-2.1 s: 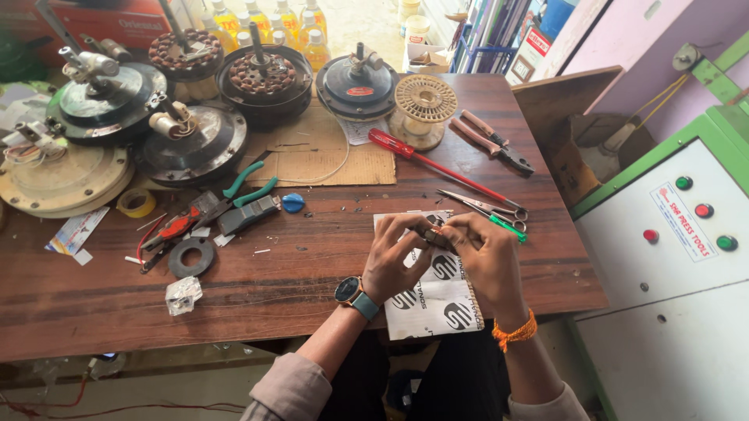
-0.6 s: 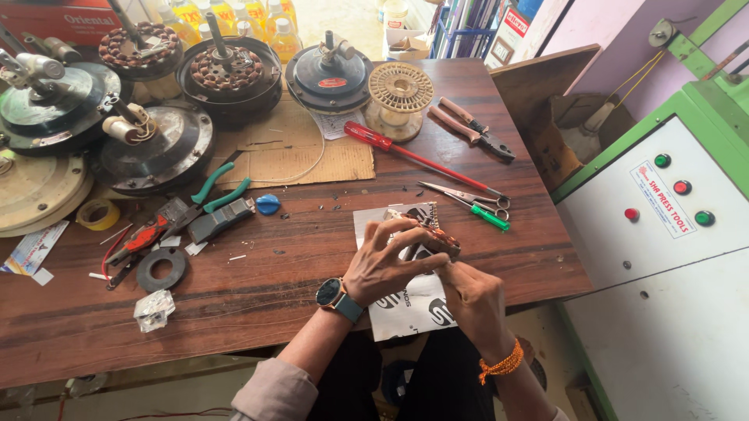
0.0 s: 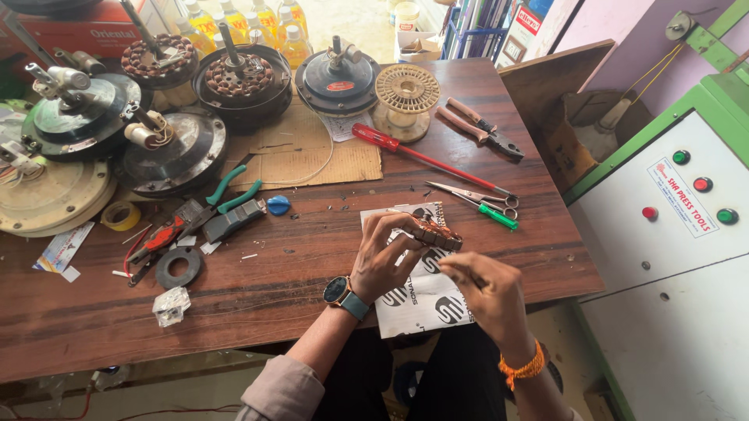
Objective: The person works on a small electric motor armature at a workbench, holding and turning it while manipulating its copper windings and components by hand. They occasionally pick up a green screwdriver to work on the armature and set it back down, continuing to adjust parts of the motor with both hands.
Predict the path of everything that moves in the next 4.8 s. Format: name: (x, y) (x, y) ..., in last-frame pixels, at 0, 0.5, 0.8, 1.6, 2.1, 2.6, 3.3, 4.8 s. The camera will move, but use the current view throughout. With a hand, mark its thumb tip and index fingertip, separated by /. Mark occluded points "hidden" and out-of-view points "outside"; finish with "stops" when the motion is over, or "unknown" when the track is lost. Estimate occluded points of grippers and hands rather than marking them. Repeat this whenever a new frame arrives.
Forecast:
left hand: (428, 250)/(416, 248) (434, 244)/(420, 241) (429, 239)/(419, 237) (431, 247)/(437, 226) (428, 263)/(432, 262) (417, 238)/(410, 235) (447, 255)/(452, 227) (423, 238)/(414, 238)
right hand: (444, 268)/(442, 260) (440, 208)/(437, 208) (450, 203)/(449, 201) (445, 264)/(443, 253) (435, 280)/(433, 270) (435, 216)/(435, 214) (488, 227)/(486, 219) (434, 205)/(434, 201)

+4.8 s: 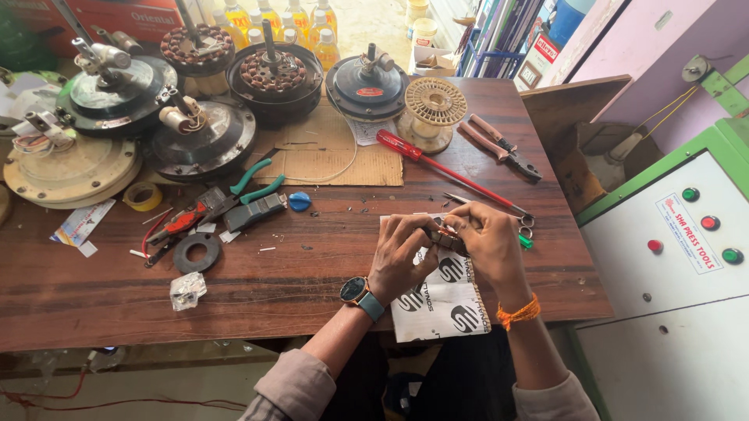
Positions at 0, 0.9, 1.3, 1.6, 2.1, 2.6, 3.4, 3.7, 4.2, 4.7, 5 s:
left hand: (435, 249)/(426, 248) (449, 266)/(453, 238) (444, 263)/(445, 232) (441, 258)/(447, 233) (442, 268)/(440, 269) (429, 251)/(423, 246) (444, 259)/(441, 254) (443, 262)/(440, 258) (450, 259)/(447, 227) (448, 258)/(451, 234) (448, 277)/(460, 270)
right hand: (450, 217)/(450, 214) (473, 212)/(476, 208) (470, 285)/(468, 274) (434, 279)/(436, 269) (446, 285)/(443, 278) (446, 226)/(447, 225) (467, 217)/(466, 220) (464, 218)/(462, 222) (480, 227)/(478, 225) (457, 267)/(449, 255) (455, 283)/(449, 273)

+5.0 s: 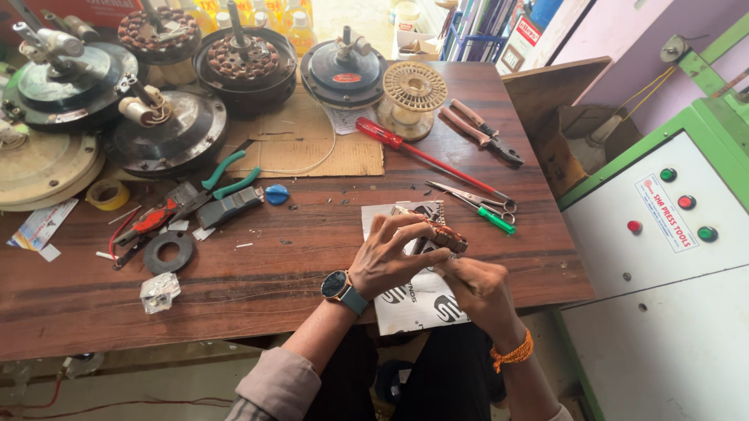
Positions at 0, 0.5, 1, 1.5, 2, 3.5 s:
small motor armature with copper windings: (439, 235) (423, 229) (437, 229) (439, 230) (433, 230) (432, 231)
left hand: (433, 265)/(444, 258) (418, 243)/(411, 238) (429, 245)/(426, 237) (432, 248)/(426, 244) (425, 244)/(417, 240) (422, 247)/(415, 243)
right hand: (440, 271)/(434, 261) (431, 230)/(431, 226) (441, 209)/(438, 210) (450, 210)/(450, 211) (438, 202)/(440, 205) (432, 268)/(431, 260)

